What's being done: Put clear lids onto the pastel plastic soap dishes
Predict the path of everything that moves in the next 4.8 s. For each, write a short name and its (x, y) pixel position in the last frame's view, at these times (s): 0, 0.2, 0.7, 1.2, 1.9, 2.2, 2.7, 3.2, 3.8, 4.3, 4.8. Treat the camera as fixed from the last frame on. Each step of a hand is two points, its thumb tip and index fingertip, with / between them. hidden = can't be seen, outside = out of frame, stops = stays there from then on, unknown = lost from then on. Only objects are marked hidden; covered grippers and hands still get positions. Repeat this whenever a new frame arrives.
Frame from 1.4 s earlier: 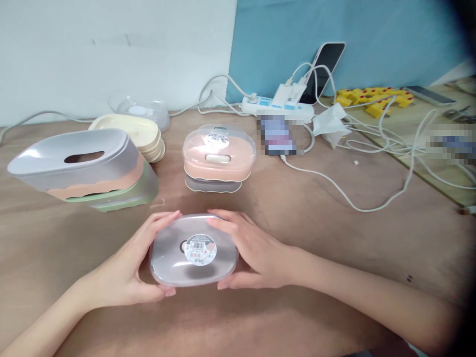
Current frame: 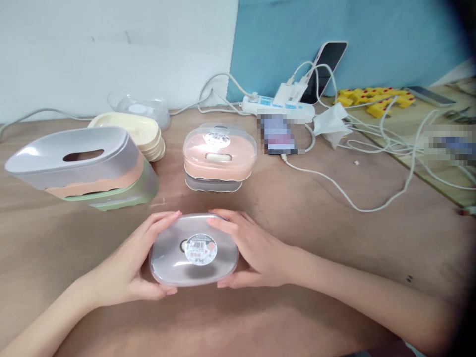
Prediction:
gray soap dish with clear lid: (193, 250) (193, 250) (193, 250) (196, 245) (306, 194) (300, 106) (224, 116) stops
gray slotted soap dish: (74, 159) (74, 159) (74, 159) (74, 159) (74, 159) (74, 159) (74, 159) (74, 159) (82, 158) (51, 93) (189, 238)
pink slotted soap dish: (99, 184) (99, 184) (99, 184) (99, 184) (99, 184) (99, 184) (99, 184) (99, 184) (109, 183) (84, 129) hidden
left hand: (174, 277)/(181, 215) (173, 277)/(181, 216) (172, 279)/(181, 215) (178, 273)/(162, 201) (173, 252)/(174, 213) (174, 251)/(174, 214) (175, 250)/(172, 214) (170, 252)/(181, 223) (58, 156)/(60, 117) (38, 106)/(3, 45) (184, 281)/(175, 195)
right hand: (218, 288)/(206, 221) (218, 289)/(206, 221) (219, 290)/(207, 221) (220, 281)/(210, 217) (327, 211)/(333, 182) (318, 121)/(316, 103) (241, 126)/(237, 99) (280, 95)/(284, 76) (245, 266)/(239, 261) (242, 263)/(231, 254) (235, 292)/(232, 245)

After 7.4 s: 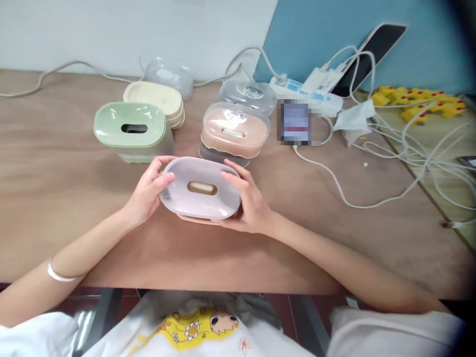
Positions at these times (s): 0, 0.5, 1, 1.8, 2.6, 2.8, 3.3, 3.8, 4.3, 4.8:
gray slotted soap dish: (201, 188) (201, 190) (206, 198) (207, 201) (204, 201) (208, 200) (212, 202) (213, 204) stops
cream soap dish base: (201, 187) (199, 189) (208, 193) (215, 199) (206, 197) (207, 194) (209, 195) (212, 197) stops
clear lid with sticker: (169, 76) (169, 76) (169, 76) (139, 1) (200, 197) (207, 197) (211, 201) (212, 203) stops
left hand: (175, 172)/(176, 164) (178, 173)/(178, 161) (165, 141)/(184, 119) outside (206, 160)/(204, 173) (216, 205)/(226, 168) (208, 226)/(234, 172) (209, 234)/(236, 176) (210, 228)/(237, 176) (215, 227)/(237, 176)
right hand: (213, 220)/(220, 175) (212, 221)/(220, 169) (224, 213)/(229, 186) (226, 216)/(230, 190) (229, 203)/(222, 182) (227, 202)/(224, 180) (225, 207)/(224, 188) (224, 210)/(230, 181) (228, 206)/(236, 173) (225, 209)/(223, 185)

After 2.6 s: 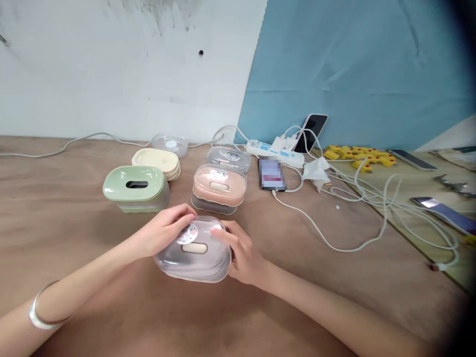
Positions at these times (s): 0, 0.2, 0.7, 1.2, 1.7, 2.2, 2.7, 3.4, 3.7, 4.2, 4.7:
gray slotted soap dish: (193, 251) (198, 249) (201, 251) (201, 253) (202, 253) (203, 254) (204, 253) (199, 254) (199, 254) (200, 253) (248, 232)
cream soap dish base: (194, 248) (195, 246) (197, 248) (199, 250) (199, 250) (201, 251) (203, 251) (202, 251) (201, 252) (203, 252) hidden
clear lid with sticker: (191, 246) (198, 246) (201, 249) (202, 252) (202, 252) (204, 253) (205, 252) (198, 249) (199, 250) (200, 249) (249, 228)
left hand: (196, 212)/(195, 222) (204, 256)/(213, 218) (197, 279)/(218, 222) (197, 289)/(220, 227) (199, 282)/(221, 227) (204, 281)/(222, 227) (204, 286)/(225, 230) (192, 237)/(198, 186) (198, 271)/(210, 202) (191, 254)/(213, 207) (142, 198)/(146, 168)
right hand: (218, 251)/(209, 232) (216, 251)/(211, 230) (214, 256)/(210, 238) (213, 260)/(214, 232) (216, 255)/(219, 225) (215, 258)/(209, 235) (215, 259)/(217, 229) (216, 259)/(211, 243) (216, 258)/(211, 241) (217, 258)/(211, 239) unknown

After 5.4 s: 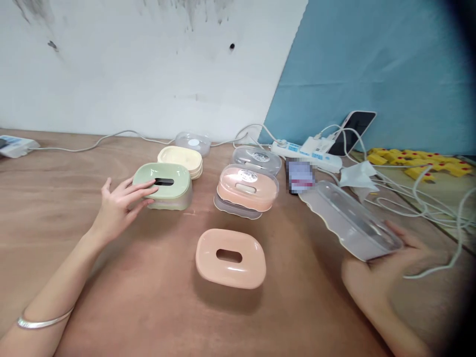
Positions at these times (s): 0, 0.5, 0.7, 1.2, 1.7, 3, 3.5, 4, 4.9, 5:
gray slotted soap dish: (350, 223) (326, 221) (317, 219) (295, 219) stops
pink slotted soap dish: (231, 259) (231, 259) (231, 259) (231, 259) (231, 259) (231, 259) (231, 259) (231, 259) (216, 270) (216, 268)
green slotted soap dish: (162, 183) (182, 194) (192, 204) (194, 206) (180, 194) (154, 176) (163, 184) (160, 181) stops
clear lid with sticker: (353, 217) (329, 217) (321, 214) (297, 215) stops
clear lid with sticker: (192, 143) (192, 143) (192, 143) (192, 143) (192, 143) (233, 248) (227, 252) (224, 253) (217, 263) (216, 261)
left hand: (148, 200)/(157, 189) (160, 214)/(178, 206) (167, 222)/(187, 216) (171, 219)/(185, 218) (159, 211)/(172, 208) (145, 199)/(149, 191) (152, 198)/(158, 191) (153, 198)/(156, 183) (167, 153)/(159, 153) (166, 157)/(161, 156)
right hand: (334, 237)/(384, 226) (324, 242)/(348, 221) (316, 240)/(338, 216) (285, 240)/(309, 216) (228, 158)/(224, 148) (253, 236)/(250, 221) (240, 251)/(235, 227) (228, 290)/(221, 248) (230, 299)/(215, 277) (228, 297)/(214, 277)

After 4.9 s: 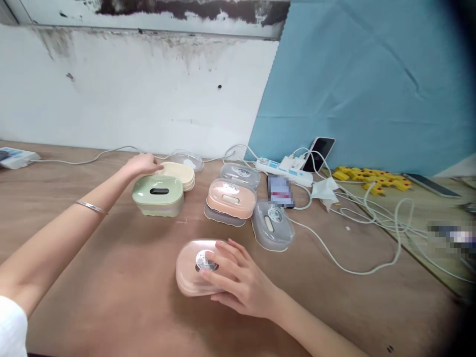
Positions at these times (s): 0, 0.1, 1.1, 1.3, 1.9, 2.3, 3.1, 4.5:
pink slotted soap dish: (205, 269) (204, 268) (218, 246) (216, 246) (218, 243) (216, 241) (210, 257) (265, 213)
clear lid with sticker: (205, 263) (205, 262) (219, 240) (216, 240) (217, 237) (216, 234) (210, 251) (268, 207)
cream soap dish base: (176, 173) (176, 171) (159, 275) (165, 278) (186, 284) (191, 286) (204, 281) (265, 211)
left hand: (165, 167)/(157, 167) (163, 171)/(159, 170) (153, 238)/(151, 236) (158, 248)/(150, 256) (177, 252)/(176, 251) (180, 252)/(187, 248) (189, 227)/(194, 230) (192, 232)/(197, 239)
right hand: (215, 292)/(202, 272) (214, 291)/(202, 272) (223, 262)/(221, 246) (219, 263)/(217, 246) (221, 262)/(225, 239) (223, 260)/(224, 234) (210, 285)/(221, 254) (253, 231)/(281, 210)

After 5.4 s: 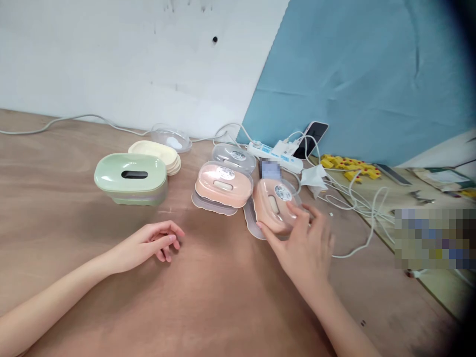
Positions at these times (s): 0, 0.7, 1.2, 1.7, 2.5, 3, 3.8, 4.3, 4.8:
green slotted soap dish: (132, 176) (132, 176) (139, 176) (144, 159) (177, 226) (204, 260) (194, 259) (228, 242) (202, 228)
gray slotted soap dish: hidden hidden hidden (144, 179) (184, 258) (216, 228) stops
cream soap dish base: (153, 152) (153, 152) (153, 152) (153, 152) (153, 152) (153, 152) (153, 153) (175, 207) (171, 246)
left hand: (179, 234)/(181, 240) (179, 240)/(183, 245) (133, 188)/(136, 190) (125, 161)/(129, 157) (158, 246)/(175, 239) (199, 293)/(211, 289) (146, 158)/(146, 160) (162, 227)/(176, 234) (181, 270)/(166, 215)
right hand: (261, 222)/(290, 208) (218, 287)/(209, 273) (197, 303)/(192, 289) (199, 302)/(195, 294) (207, 285)/(200, 254) (204, 293)/(209, 263) (203, 291)/(208, 270) (228, 278)/(241, 256) (209, 267)/(210, 246)

